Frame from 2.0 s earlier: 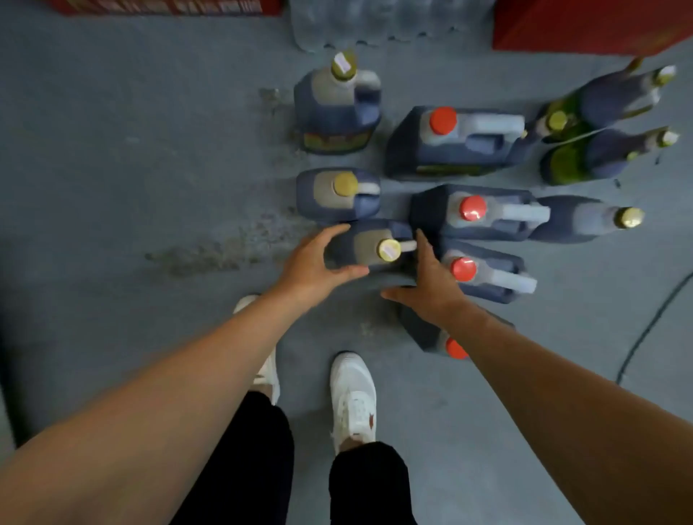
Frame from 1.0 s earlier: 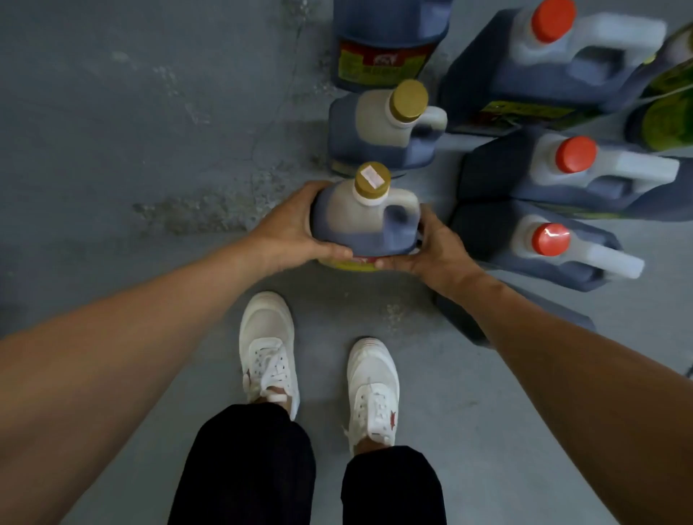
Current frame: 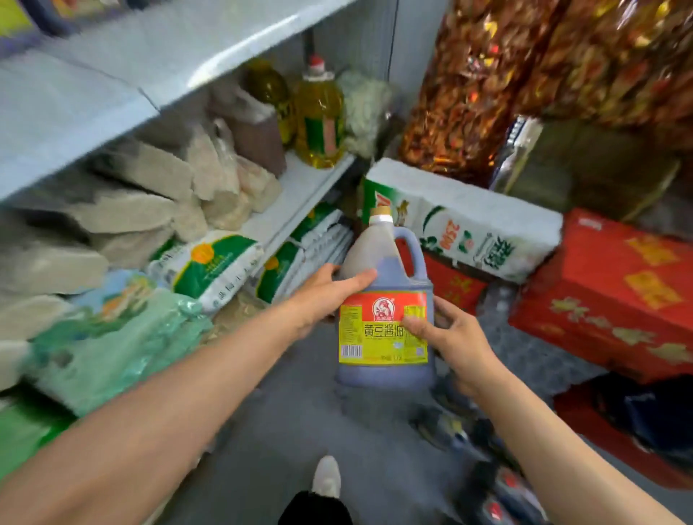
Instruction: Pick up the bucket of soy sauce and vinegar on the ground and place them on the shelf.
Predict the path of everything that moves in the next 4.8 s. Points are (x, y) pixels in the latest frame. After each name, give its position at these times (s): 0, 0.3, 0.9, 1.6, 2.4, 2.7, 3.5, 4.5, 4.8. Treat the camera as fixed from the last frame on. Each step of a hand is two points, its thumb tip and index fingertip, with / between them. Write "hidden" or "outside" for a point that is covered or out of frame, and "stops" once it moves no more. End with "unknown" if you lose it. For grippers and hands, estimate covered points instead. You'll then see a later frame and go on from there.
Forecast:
gold-capped soy sauce jug: (384, 308) (250, 181) outside outside hidden hidden hidden hidden hidden
left hand: (373, 267)/(350, 267) (210, 154)/(188, 146) outside outside (511, 258)/(487, 202) (567, 308)/(556, 257) (470, 400)/(467, 377) (436, 438)/(442, 409) (435, 430)/(437, 405)
right hand: (400, 315)/(403, 292) (258, 165)/(268, 146) outside outside/(4, 4) (565, 284)/(596, 235) (612, 337)/(649, 302) (491, 430)/(517, 418) (441, 443)/(457, 430) (445, 446)/(456, 429)

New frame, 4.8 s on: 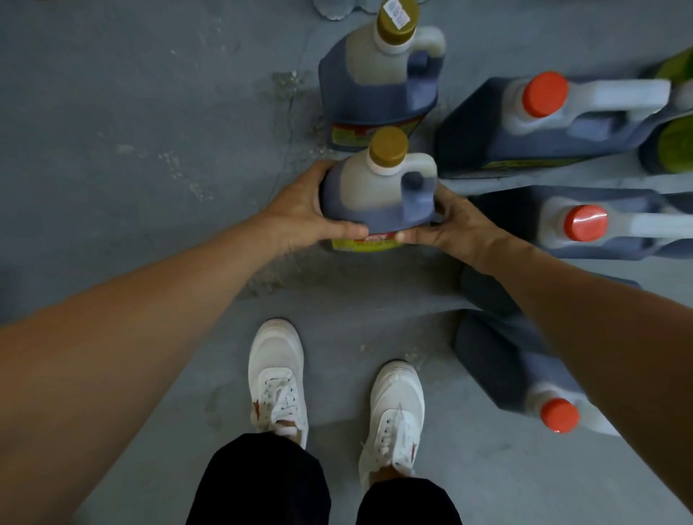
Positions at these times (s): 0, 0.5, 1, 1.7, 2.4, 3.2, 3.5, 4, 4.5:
gold-capped soy sauce jug: (379, 195) (323, 263) hidden hidden hidden hidden hidden hidden hidden
left hand: (367, 236)/(346, 170) (317, 245)/(288, 205) unknown
right hand: (404, 242)/(409, 186) (351, 293)/(361, 254) unknown

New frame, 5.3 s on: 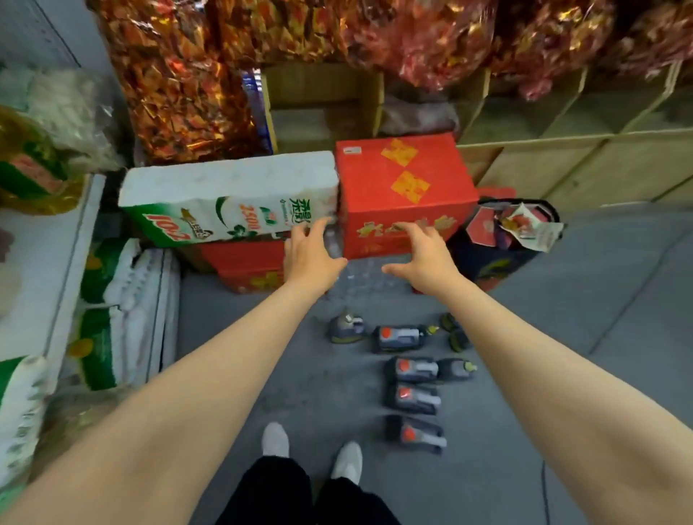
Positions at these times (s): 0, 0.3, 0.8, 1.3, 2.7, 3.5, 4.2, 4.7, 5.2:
gold-capped soy sauce jug: (346, 328) (346, 328) (346, 328) (348, 325) (326, 348) (281, 369) (48, 298) outside hidden
left hand: (342, 256)/(326, 217) (350, 283)/(338, 254) (340, 332)/(331, 313) (343, 337)/(333, 318) (323, 332)/(319, 335) (269, 354)/(266, 359) (17, 275)/(27, 282) unknown
right hand: (379, 266)/(395, 222) (382, 295)/(398, 266) (356, 344)/(370, 328) (348, 348)/(367, 333) (329, 354)/(332, 351) (279, 376)/(290, 375) (35, 324)/(101, 310) outside outside

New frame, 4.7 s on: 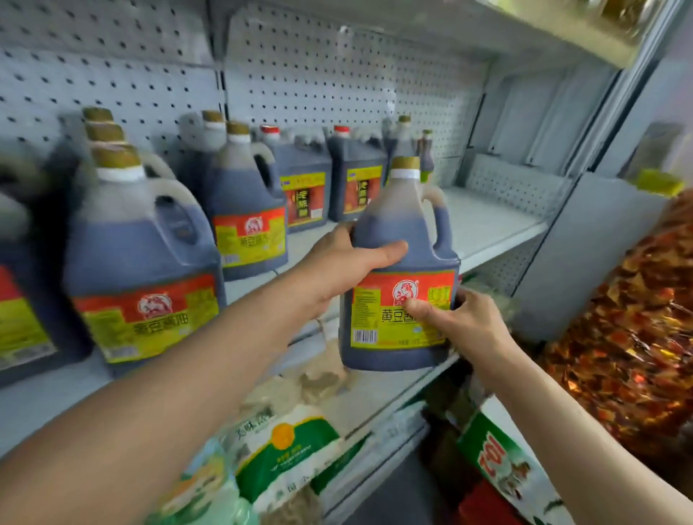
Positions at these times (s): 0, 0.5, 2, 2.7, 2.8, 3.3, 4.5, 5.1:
gold-capped soy sauce jug: (401, 276) (302, 246) (274, 233) stops
left hand: (413, 251)/(385, 239) (302, 226)/(272, 206) (476, 365)/(445, 299) unknown
right hand: (411, 313)/(417, 308) (307, 271)/(316, 258) (525, 394)/(559, 350) unknown

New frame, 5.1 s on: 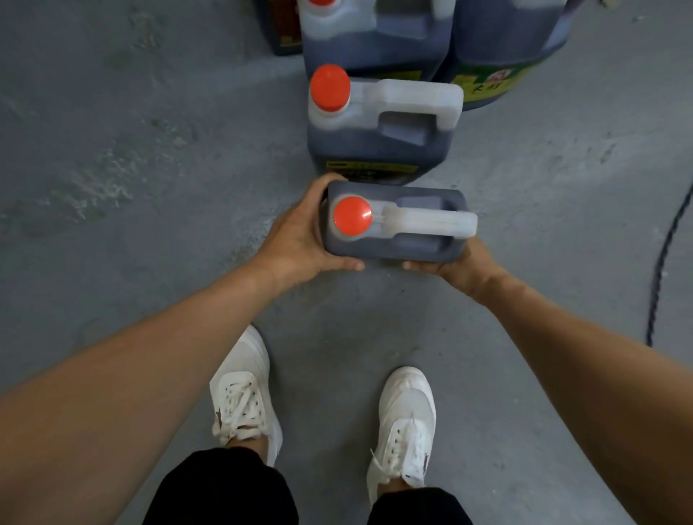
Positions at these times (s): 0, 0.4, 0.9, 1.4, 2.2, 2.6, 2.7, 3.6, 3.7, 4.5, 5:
red-capped rectangular vinegar jug: (395, 223) (362, 308) (100, 524) hidden hidden hidden hidden hidden hidden hidden hidden
left hand: (364, 271)/(346, 184) (337, 338)/(316, 270) unknown
right hand: (410, 264)/(421, 230) (390, 348)/(393, 297) outside/(280, 437) unknown

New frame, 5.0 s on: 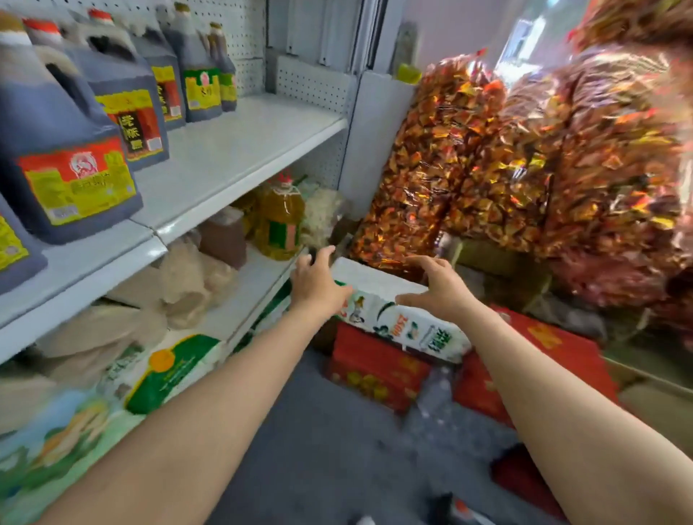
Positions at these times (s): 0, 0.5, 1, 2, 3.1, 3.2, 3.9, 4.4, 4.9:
red-capped rectangular vinegar jug: outside outside outside outside outside outside outside outside (348, 350)
left hand: (348, 283)/(325, 246) (592, 418)/(563, 357) outside/(682, 507) outside outside outside outside (421, 523)/(402, 510) (341, 338)/(327, 334)
right hand: (389, 297)/(402, 257) (642, 461)/(660, 402) outside outside outside outside outside outside (371, 384)/(370, 357)

